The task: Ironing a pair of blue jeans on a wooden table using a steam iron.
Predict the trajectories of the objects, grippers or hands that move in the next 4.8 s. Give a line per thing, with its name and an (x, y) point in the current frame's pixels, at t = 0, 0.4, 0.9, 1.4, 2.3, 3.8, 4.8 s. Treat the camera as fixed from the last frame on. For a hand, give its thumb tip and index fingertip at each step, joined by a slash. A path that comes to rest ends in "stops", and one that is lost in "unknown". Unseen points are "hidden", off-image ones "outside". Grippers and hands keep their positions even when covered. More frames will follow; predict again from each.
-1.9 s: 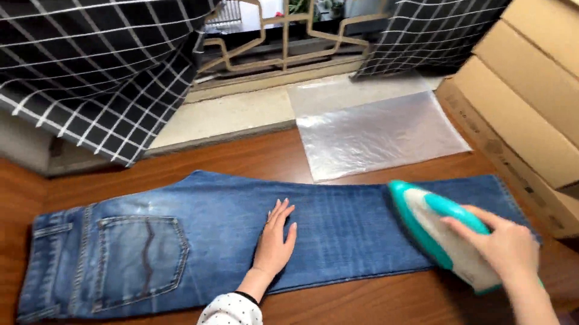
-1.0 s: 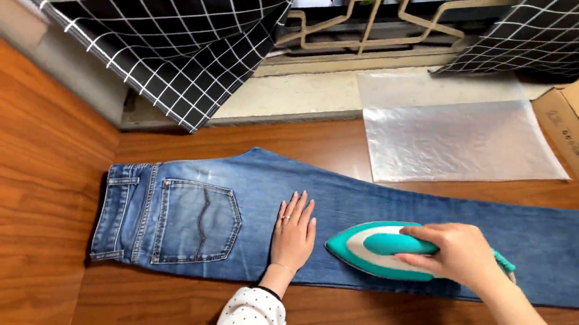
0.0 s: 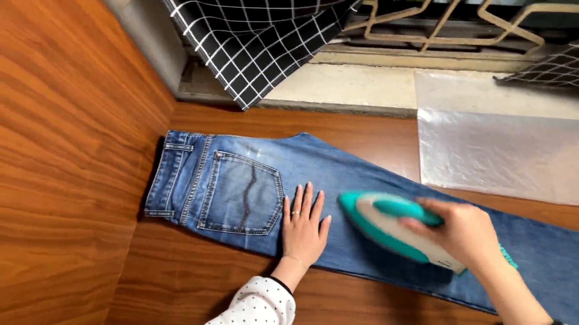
teal and white steam iron: (403, 228) (379, 212) (353, 199) (334, 190) (410, 222) outside outside
left hand: (330, 217)/(320, 190) (315, 221)/(301, 194) (322, 222)/(296, 192) (324, 222)/(296, 194) (326, 226)/(299, 197) (459, 248)/(456, 217) (451, 245)/(449, 215)
right hand: (402, 226)/(416, 207) (374, 204)/(395, 193) (347, 186)/(371, 182) (326, 177)/(351, 171) (410, 200)/(435, 203) outside outside

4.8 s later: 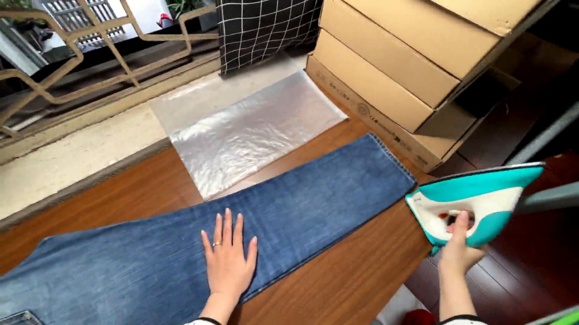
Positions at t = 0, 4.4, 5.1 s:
blue jeans: (167, 269) (215, 285) (224, 279)
left hand: (254, 239)/(239, 215) outside (120, 279)/(104, 279)
right hand: (466, 213)/(455, 227) (384, 136)/(395, 143) unknown

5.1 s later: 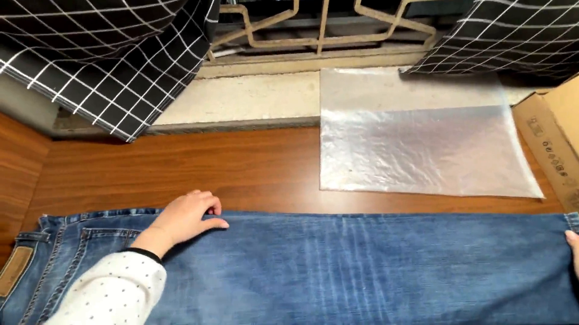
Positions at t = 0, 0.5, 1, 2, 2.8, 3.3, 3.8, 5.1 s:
blue jeans: (294, 275) (301, 273) (283, 278) (283, 280) (283, 280) (283, 280) (257, 284) (275, 270)
left hand: (225, 226)/(214, 217) (223, 217)/(212, 216) (319, 219)/(305, 221) (415, 307)/(413, 262) (315, 297)/(311, 256) (181, 258)/(191, 225) (65, 258)/(62, 234) (140, 258)/(140, 228)

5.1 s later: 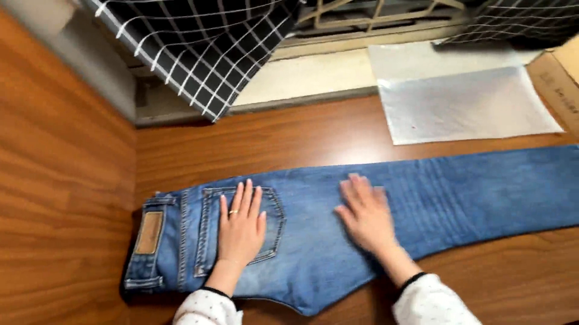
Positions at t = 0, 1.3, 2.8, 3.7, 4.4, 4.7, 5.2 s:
teal and white steam iron: outside outside outside (376, 210) (438, 210) (454, 195) (478, 196)
left hand: (263, 214)/(260, 188) (376, 194)/(361, 169) (423, 266)/(423, 244) (307, 220)/(305, 197) stops
right hand: (338, 208)/(343, 184) (553, 161)/(568, 152) outside (374, 202)/(373, 181) (442, 207)/(449, 189) (460, 187)/(478, 180) (484, 192)/(522, 185)

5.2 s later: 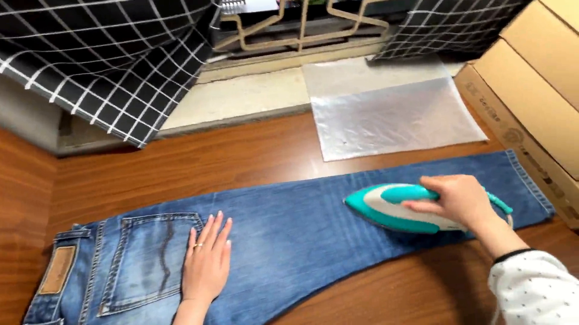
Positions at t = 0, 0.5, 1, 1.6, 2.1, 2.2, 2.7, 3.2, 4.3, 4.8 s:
teal and white steam iron: (407, 208) (430, 181) (345, 242) (457, 208) (385, 220) (363, 229) (457, 226) (408, 227) (476, 197) (354, 211)
left hand: (228, 244)/(230, 220) (247, 230)/(247, 214) (372, 223)/(358, 230) (495, 203)/(470, 203) (412, 219)/(392, 222) (379, 230)/(370, 236) (498, 223)/(469, 223) (439, 224)/(418, 228) (519, 189)/(498, 192) (378, 200)/(361, 209)
right hand: (406, 204)/(438, 196) (440, 161)/(447, 176) (410, 219)/(404, 212) (507, 234)/(517, 220) stops

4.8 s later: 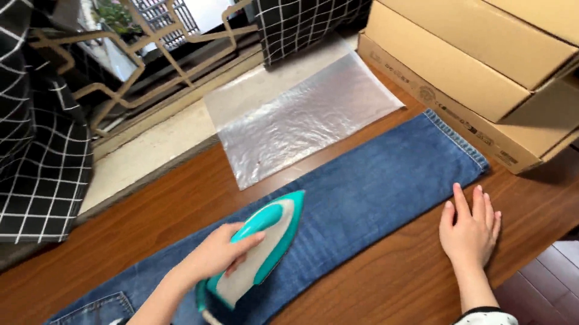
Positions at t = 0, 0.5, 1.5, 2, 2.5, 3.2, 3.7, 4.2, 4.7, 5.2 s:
teal and white steam iron: (256, 248) (297, 225) (229, 251) (226, 268) (383, 176) (384, 167) (405, 173) (352, 230) (350, 224) (409, 185)
left hand: (264, 235)/(249, 251) (306, 211)/(285, 226) (236, 227)/(220, 245) (229, 253)/(213, 268) (415, 163)/(383, 173) (411, 137)/(395, 164) (419, 173)/(407, 163) (356, 239)/(343, 233) (368, 223)/(347, 226) (430, 178)/(418, 179)
right hand: (449, 207)/(455, 187) (449, 206)/(456, 185) (449, 207)/(457, 187) (448, 206)/(455, 186) (463, 193)/(472, 170) (463, 193)/(470, 171) (466, 190)/(473, 166) stops

